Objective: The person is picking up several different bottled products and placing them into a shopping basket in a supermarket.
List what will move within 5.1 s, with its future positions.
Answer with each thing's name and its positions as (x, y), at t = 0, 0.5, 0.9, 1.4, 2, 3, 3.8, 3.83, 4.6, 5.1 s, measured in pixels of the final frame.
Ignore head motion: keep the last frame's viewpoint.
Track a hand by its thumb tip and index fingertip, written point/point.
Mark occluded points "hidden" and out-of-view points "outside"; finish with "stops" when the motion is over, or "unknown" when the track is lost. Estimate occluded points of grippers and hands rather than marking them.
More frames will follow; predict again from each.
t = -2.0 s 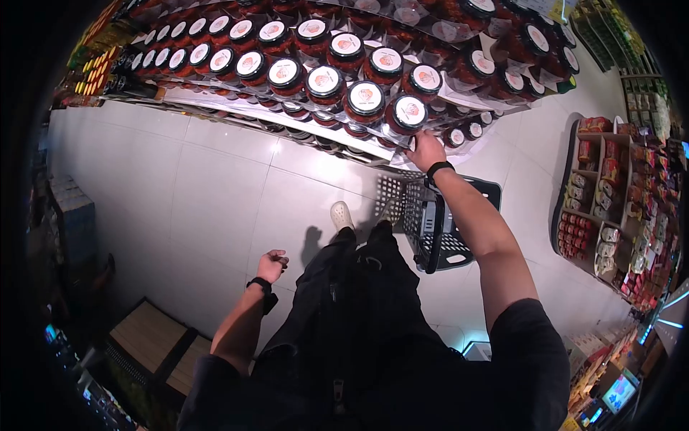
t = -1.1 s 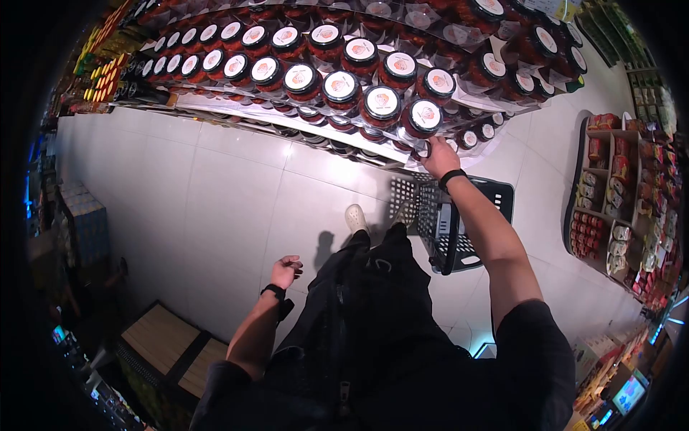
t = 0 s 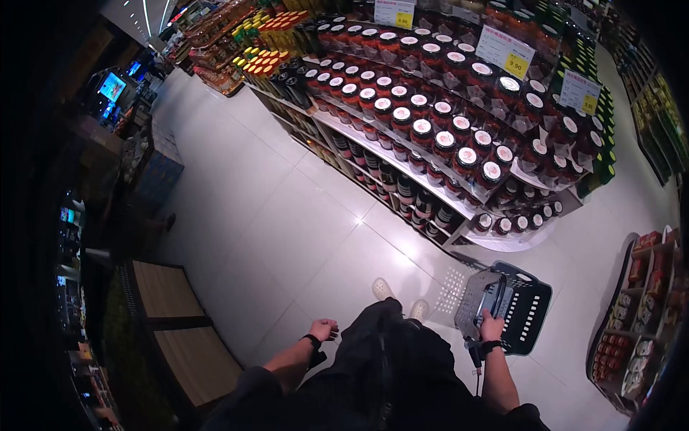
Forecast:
dark plastic wheeled shopping basket: (506, 309) (475, 315) (424, 305) (391, 273) (362, 243) (285, 204) (263, 160) (261, 156) (238, 138) (240, 124)
left hand: (335, 323)/(337, 321) (297, 317)/(300, 318) (261, 290)/(265, 290) (248, 251)/(252, 252) (233, 203)/(236, 205) (202, 185)/(205, 186) (208, 128)/(210, 129) (209, 127)/(210, 128) (203, 120)/(204, 122) (212, 103)/(214, 104)
right hand: (485, 307)/(484, 314) (459, 328)/(463, 330) (402, 313)/(405, 316) (363, 263)/(366, 266) (335, 230)/(334, 235) (263, 193)/(265, 195) (244, 147)/(244, 150) (242, 144)/(242, 146) (226, 125)/(225, 128) (227, 110)/(226, 114)

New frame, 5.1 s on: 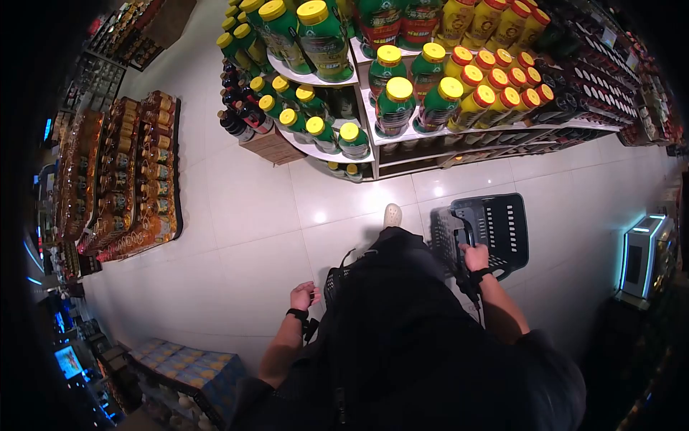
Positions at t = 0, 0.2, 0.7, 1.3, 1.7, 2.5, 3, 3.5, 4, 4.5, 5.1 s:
dark plastic wheeled shopping basket: (487, 234) (492, 225) (499, 214) (505, 209) (505, 209) (505, 209) (505, 209) (505, 209) (505, 209) (523, 197) (520, 188)
yellow bottle with red-rimmed cap: (470, 110) (470, 110) (470, 110) (477, 94) (503, 115) (473, 162) (446, 175) (439, 201) (495, 230) (470, 217) (456, 218)
left hand: (311, 282)/(312, 279) (318, 266)/(319, 263) (378, 165)/(378, 161) (467, 130)/(468, 123) (482, 113)/(482, 119) (496, 117)/(494, 97) (438, 139)/(445, 110) (443, 164)/(448, 142) (523, 174)/(514, 174) (516, 183)/(508, 164) (512, 183)/(501, 166)
right hand: (462, 242)/(466, 248) (468, 221)/(471, 229) (486, 193)/(488, 194) (496, 73)/(509, 79) (537, 95)/(549, 94) (548, 161)/(544, 148) (512, 175)/(513, 157) (513, 191)/(499, 198) (575, 217)/(567, 214) (511, 195)/(511, 202) (486, 183)/(485, 187)

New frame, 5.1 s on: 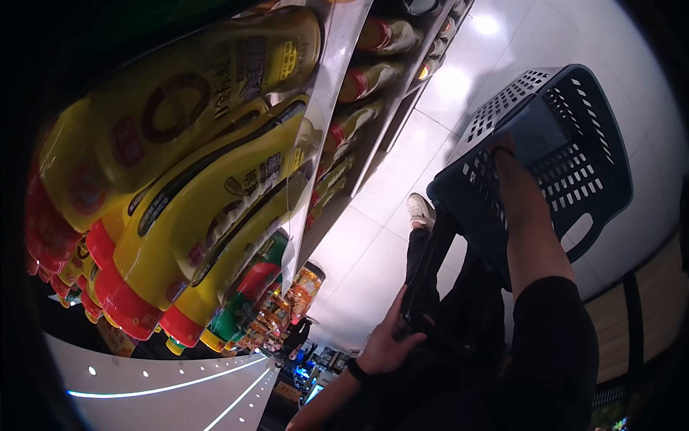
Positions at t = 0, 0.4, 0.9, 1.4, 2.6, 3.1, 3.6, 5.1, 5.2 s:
dark plastic wheeled shopping basket: (533, 162) (530, 158) (501, 277) (426, 390) (396, 343) (357, 341) (354, 335) (300, 312) (296, 310)
left hand: (420, 334)/(402, 285) (421, 333)/(402, 284) (398, 368)/(377, 328) (355, 353)/(356, 343) (359, 355)/(362, 349) (329, 347)/(331, 342) (328, 341)/(330, 337) (270, 314)/(272, 310) (263, 309)/(265, 306)
right hand: (487, 128)/(495, 127) (479, 127)/(486, 122) (487, 190)/(497, 183) (392, 374)/(400, 365) (395, 353)/(401, 353) (367, 359)/(369, 361) (358, 351)/(362, 349) (307, 326)/(308, 327) (303, 325)/(305, 325)

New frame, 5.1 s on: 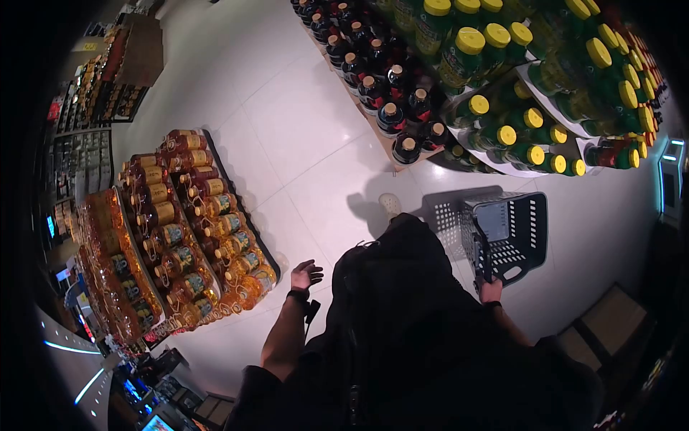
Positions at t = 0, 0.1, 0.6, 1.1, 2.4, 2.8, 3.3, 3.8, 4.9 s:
dark plastic wheeled shopping basket: (504, 235) (501, 232) (477, 227) (426, 222) (396, 189) (375, 177) (342, 155) (335, 141) (358, 146)
large dark soy sauce bottle with red handle: (352, 71) (352, 71) (352, 71) (352, 71) (352, 71) (352, 71) (352, 71) (352, 71) (350, 39)
left hand: (312, 262)/(314, 258) (305, 243)/(307, 239) (283, 192)/(287, 189) (240, 187)/(245, 185) (258, 62)/(263, 65) (255, 47)/(260, 49) (225, 47)/(229, 48) (225, 35)/(230, 37) outside
right hand: (478, 276)/(478, 279) (474, 273)/(475, 276) (436, 258)/(437, 261) (368, 236)/(374, 240) (313, 169)/(315, 175) (287, 136)/(291, 141) (261, 97)/(264, 103) (260, 71)/(260, 76) (330, 1)/(341, 6)

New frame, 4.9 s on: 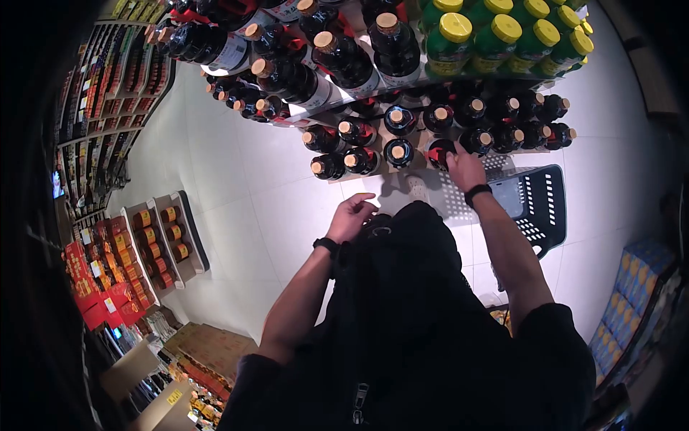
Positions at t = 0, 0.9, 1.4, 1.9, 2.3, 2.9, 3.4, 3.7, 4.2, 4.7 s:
dark plastic wheeled shopping basket: (525, 210) (525, 210) (525, 210) (525, 210) (525, 210) (538, 202) (539, 196) (542, 192) (544, 188) (550, 215)
large dark soy sauce bottle with red handle: (442, 155) (437, 201) (442, 217) (466, 208) (471, 223) (527, 203) (499, 188) (493, 188) (485, 189) (479, 190)
left hand: (370, 203)/(374, 194) (384, 222)/(403, 215) (409, 295)/(423, 248) (537, 255)/(537, 215) (569, 259)/(576, 209) (546, 223)/(543, 192) (542, 220)/(534, 192) (540, 219)/(532, 192) (537, 220)/(530, 194) (499, 245)/(486, 220)
right hand: (451, 152)/(457, 142) (499, 265)/(490, 247) (509, 275)/(497, 287) (580, 252)/(577, 243) (591, 235)/(582, 241) (587, 213)/(584, 210) (537, 180)/(538, 182) (524, 170)/(527, 172) (513, 171)/(521, 169) (528, 222)/(522, 221)

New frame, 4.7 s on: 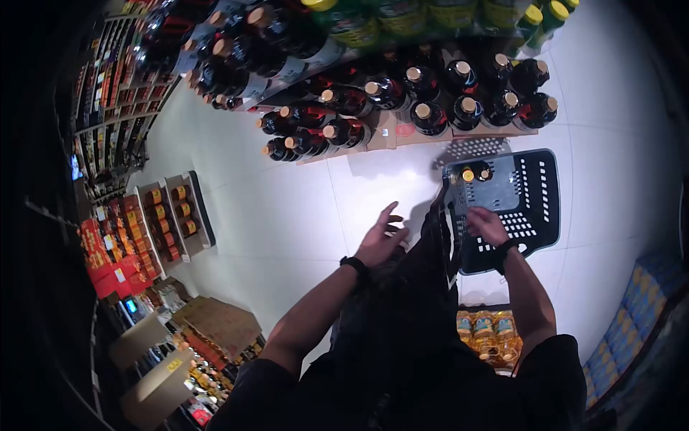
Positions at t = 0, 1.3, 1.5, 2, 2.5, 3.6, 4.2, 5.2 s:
dark plastic wheeled shopping basket: (504, 207) (379, 262) (363, 253) (323, 238) (279, 233) (208, 194) (200, 154) (176, 112)
left hand: (405, 232)/(395, 202) (275, 302)/(277, 296) (261, 292)/(264, 288) (227, 264)/(231, 262) (207, 235)/(211, 233) (173, 189)/(176, 188) (165, 130)/(169, 128) (160, 93)/(163, 93)
right hand: (471, 212)/(468, 210) (360, 276)/(369, 279) (346, 276)/(353, 278) (305, 269)/(308, 274) (269, 252)/(268, 257) (201, 211)/(202, 213) (190, 170)/(192, 173) (174, 116)/(174, 119)

